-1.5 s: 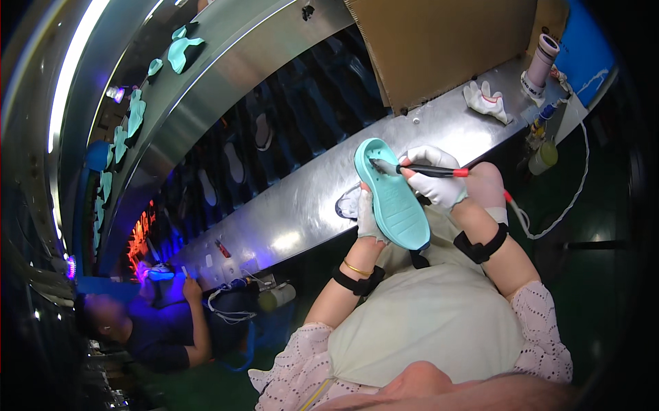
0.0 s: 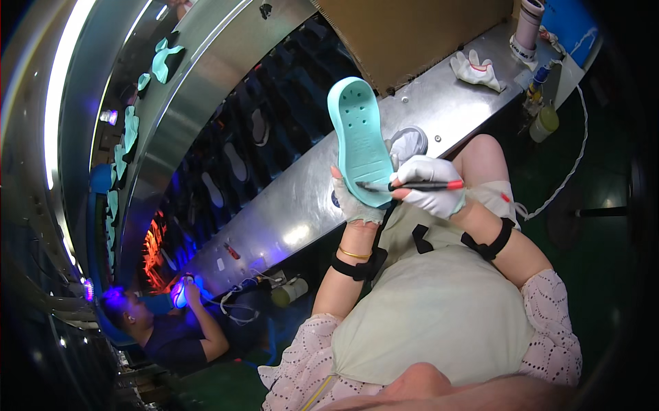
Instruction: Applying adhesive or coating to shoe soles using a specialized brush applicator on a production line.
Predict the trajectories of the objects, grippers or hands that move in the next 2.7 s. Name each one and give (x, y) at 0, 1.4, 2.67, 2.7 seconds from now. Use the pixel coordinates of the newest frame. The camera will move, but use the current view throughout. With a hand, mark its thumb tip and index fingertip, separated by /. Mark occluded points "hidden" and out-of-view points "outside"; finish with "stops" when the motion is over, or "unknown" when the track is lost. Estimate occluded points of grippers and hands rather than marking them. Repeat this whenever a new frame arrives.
turquoise shoe sole: (361, 142) (391, 147) (376, 145) (379, 147)
black and red brush applicator: (412, 186) (407, 185) (424, 169) (422, 165)
left hand: (326, 169)/(359, 140) (350, 139)/(382, 143) (350, 155)/(379, 139) (351, 158)/(380, 141)
right hand: (396, 196)/(400, 185) (396, 204)/(394, 192) (400, 176)/(401, 176) (401, 171)/(402, 173)

